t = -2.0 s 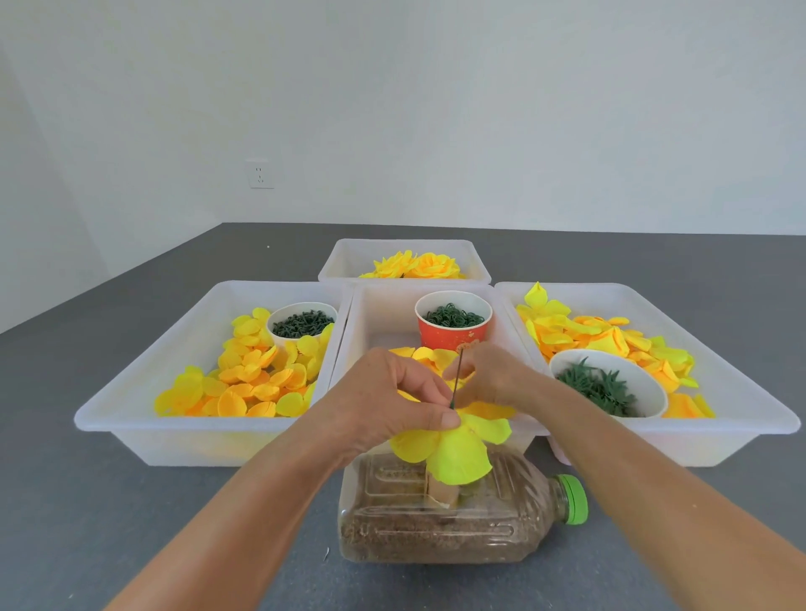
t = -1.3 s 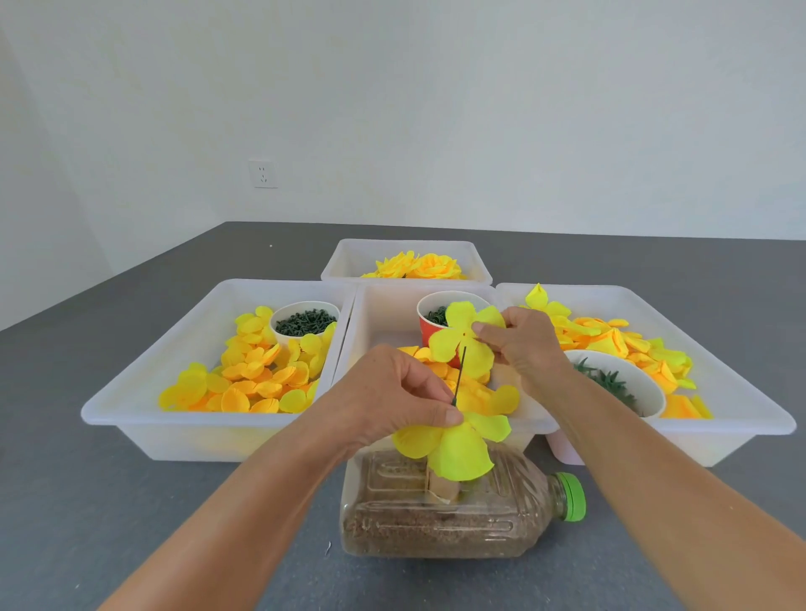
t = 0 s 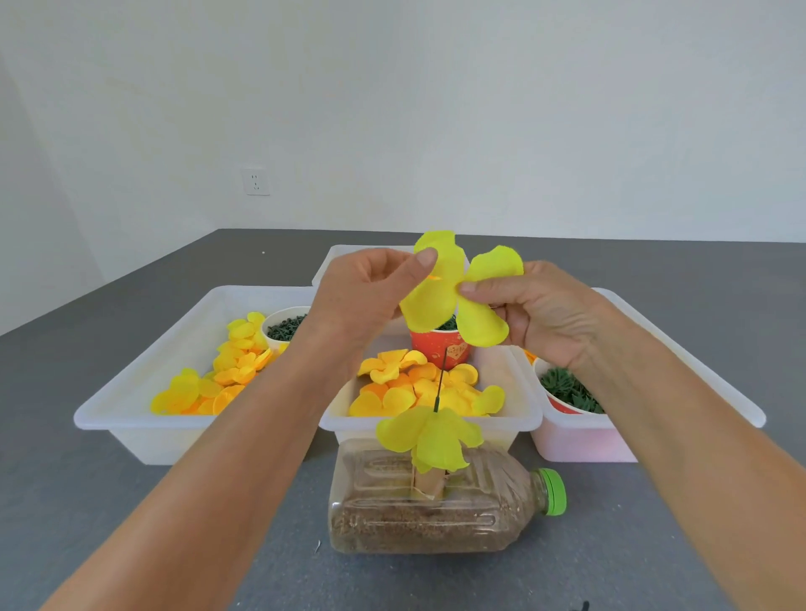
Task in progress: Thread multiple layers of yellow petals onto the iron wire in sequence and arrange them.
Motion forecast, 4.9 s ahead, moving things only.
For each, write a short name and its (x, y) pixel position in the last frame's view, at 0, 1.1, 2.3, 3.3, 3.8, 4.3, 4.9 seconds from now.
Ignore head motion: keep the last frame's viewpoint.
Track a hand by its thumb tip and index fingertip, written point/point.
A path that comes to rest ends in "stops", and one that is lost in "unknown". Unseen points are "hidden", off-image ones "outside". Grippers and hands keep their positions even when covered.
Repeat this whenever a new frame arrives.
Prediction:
yellow petal layer with rounded lobes: (461, 290) (449, 342) (444, 375) (439, 405) (440, 404) (440, 407) (439, 415)
left hand: (431, 252)/(433, 269) (426, 334)/(425, 323) (439, 368)/(433, 346) (425, 384)/(416, 369) (434, 390)/(423, 370) (428, 404)/(431, 375) (430, 410)/(427, 378)
right hand: (463, 297)/(455, 292) (440, 346)/(436, 334) (441, 376)/(430, 361) (437, 402)/(425, 388) (438, 403)/(428, 388) (438, 405)/(424, 393) (438, 414)/(431, 398)

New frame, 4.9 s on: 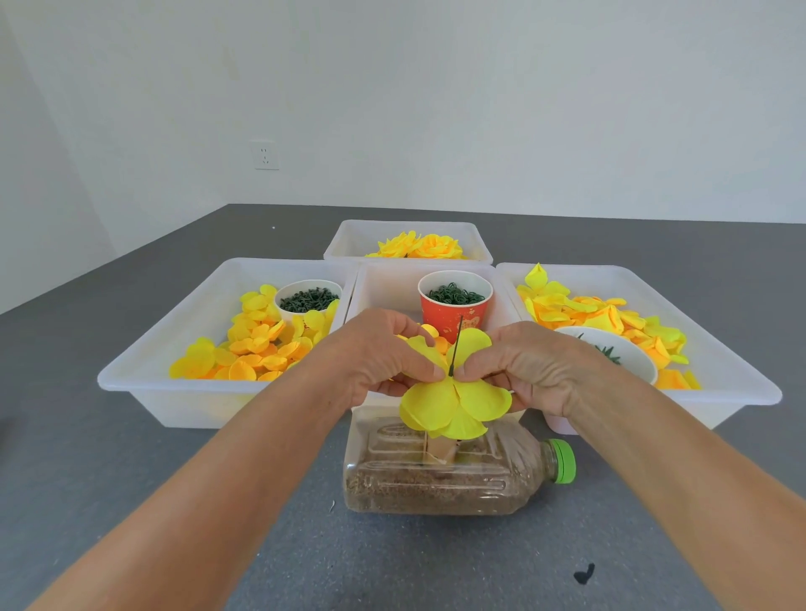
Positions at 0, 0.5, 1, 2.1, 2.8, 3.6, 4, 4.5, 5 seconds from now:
yellow petal layer with rounded lobes: (452, 383) (452, 389) (450, 391) (449, 401) stops
yellow petal layer with four pointed lobes: hidden hidden hidden hidden hidden hidden (575, 310) (625, 264) (512, 305)
left hand: (444, 378)/(441, 347) (443, 387)/(442, 355) (438, 385)/(440, 348) (448, 393)/(450, 384) (454, 389)/(449, 387) (452, 386)/(446, 385) (453, 388)/(452, 387) (454, 389)/(453, 388) (451, 381)/(455, 381)
right hand: (451, 382)/(444, 368) (448, 388)/(439, 374) (451, 393)/(438, 364) (446, 391)/(453, 382) (536, 304)/(533, 299) (591, 312)/(597, 322) (615, 310)/(594, 304) (621, 270)/(638, 263) (504, 308)/(509, 293)

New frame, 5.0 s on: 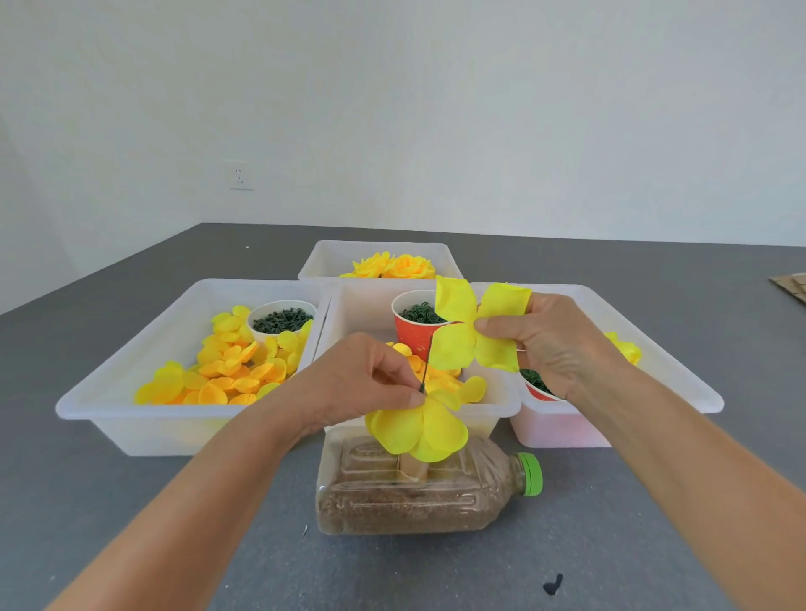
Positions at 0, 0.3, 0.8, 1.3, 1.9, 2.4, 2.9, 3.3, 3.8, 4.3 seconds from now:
yellow petal layer with four pointed lobes: (477, 325) (474, 310) (440, 307) (426, 301) (426, 324) (427, 336) (430, 338) (431, 342) (427, 352) (421, 387)
left hand: (421, 399)/(425, 399) (434, 375)/(432, 376) (412, 302)/(413, 303) (417, 299)/(423, 290) (412, 322)/(410, 322) (426, 337)/(419, 335) (429, 340)/(422, 337) (430, 349)/(424, 338) (431, 352)/(421, 352) (413, 377)/(401, 370)
right hand: (470, 328)/(475, 314) (465, 307)/(470, 296) (450, 306)/(437, 297) (416, 302)/(415, 287) (421, 322)/(423, 312) (419, 334)/(419, 322) (424, 335)/(414, 321) (425, 341)/(415, 326) (423, 359)/(423, 345) (418, 386)/(412, 374)

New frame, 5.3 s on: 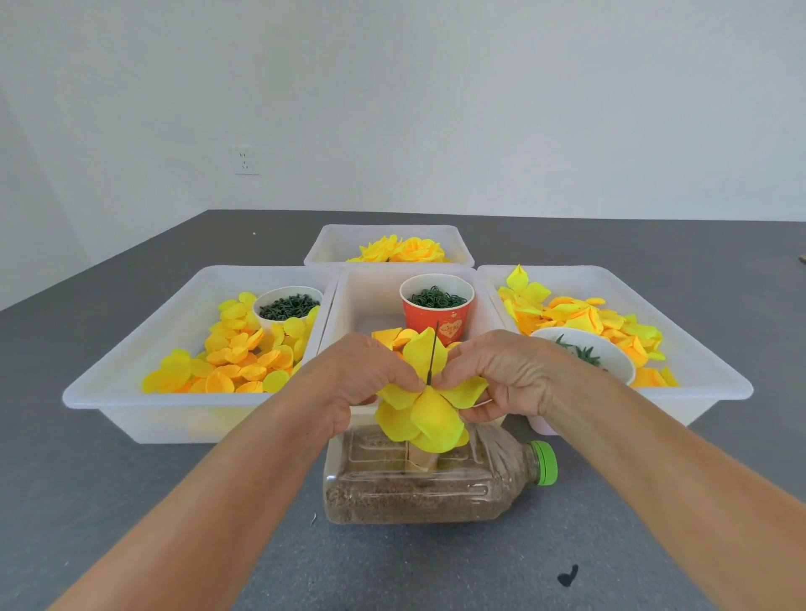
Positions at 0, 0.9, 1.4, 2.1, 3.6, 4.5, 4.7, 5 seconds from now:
yellow petal layer with four pointed lobes: (431, 387) (428, 393) (431, 405) (429, 396) stops
yellow petal layer with four pointed lobes: hidden hidden hidden hidden (501, 308) (450, 267) (448, 280) (445, 288)
left hand: (421, 389)/(409, 373) (422, 392)/(411, 372) (428, 382)/(433, 379) (437, 389)/(428, 389) (439, 388)/(435, 385) (431, 270)/(431, 258) (418, 274)/(423, 252) (422, 288)/(430, 254)
right hand: (427, 393)/(426, 375) (423, 390)/(419, 374) (415, 395)/(427, 382) (532, 297)/(520, 292) (498, 306)/(497, 290) (467, 283)/(460, 263) (479, 281)/(475, 250) (472, 256)/(435, 269)

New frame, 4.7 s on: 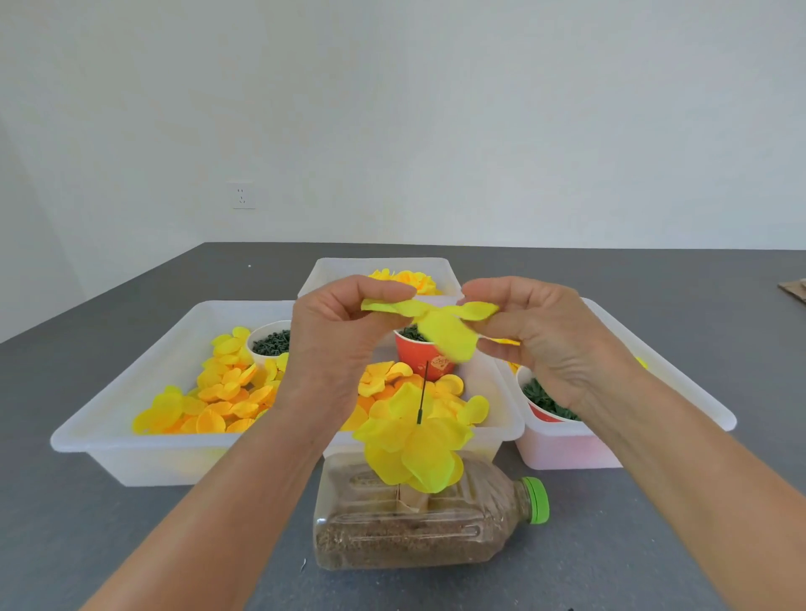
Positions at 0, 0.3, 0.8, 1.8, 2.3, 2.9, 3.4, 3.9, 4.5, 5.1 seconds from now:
yellow petal layer with four pointed lobes: (435, 321) (431, 329) (439, 328) (430, 352) (428, 358) (424, 364) (426, 364) (424, 378) (421, 404) (421, 412)
left hand: (406, 316)/(411, 296) (410, 329)/(416, 298) (410, 341)/(418, 301) (427, 351)/(422, 345) (426, 357)/(423, 348) (427, 364)/(424, 352) (428, 358)/(422, 353) (426, 368)/(422, 362) (420, 386)/(419, 375) (418, 401)/(415, 387)
right hand: (464, 321)/(460, 292) (456, 301)/(423, 310) (433, 333)/(430, 322) (427, 351)/(427, 339) (425, 357)/(422, 342) (420, 364)/(416, 352) (421, 362)/(421, 350) (420, 379)/(418, 363) (418, 412)/(422, 390) (420, 419)/(421, 396)

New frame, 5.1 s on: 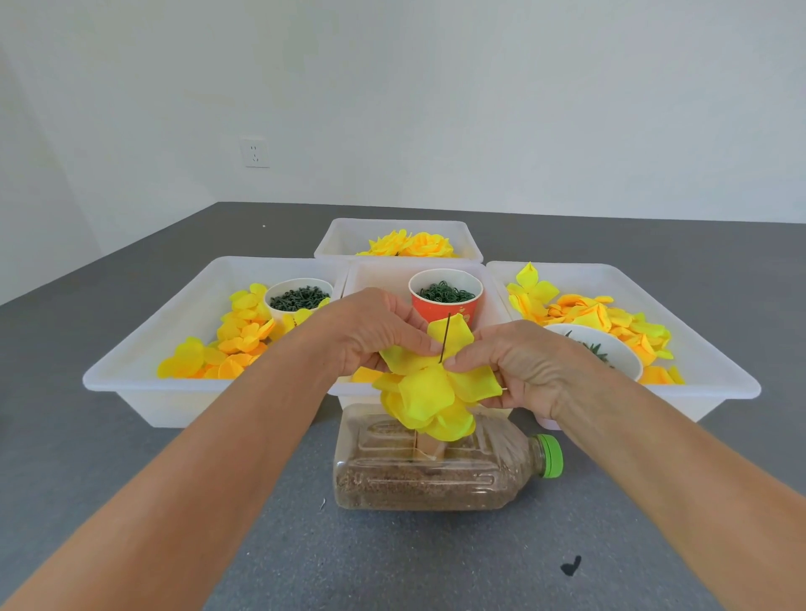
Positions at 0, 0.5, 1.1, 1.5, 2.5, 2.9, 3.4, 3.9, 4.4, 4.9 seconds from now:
yellow petal layer with four pointed lobes: (440, 368) (440, 373) (438, 381) (438, 389) stops
yellow petal layer with pointed tips: (531, 285) (531, 285) (531, 285) (531, 285) (531, 285) (531, 285) (531, 285) (531, 285) (531, 278) (536, 262)
left hand: (438, 354)/(435, 342) (438, 366)/(438, 351) (438, 375)/(436, 351) (433, 377)/(439, 343) (443, 391)/(436, 381) (445, 389)/(438, 382) (459, 369)/(450, 364) (436, 326)/(452, 315) (471, 298)/(485, 294) (472, 307)/(490, 301)
right hand: (440, 372)/(440, 352) (441, 374)/(439, 355) (438, 384)/(440, 365) (438, 382)/(442, 362) (474, 350)/(471, 344) (554, 290)/(547, 279) (518, 287)/(507, 267) (533, 297)/(528, 300) (537, 309)/(531, 289) (559, 281)/(548, 283)

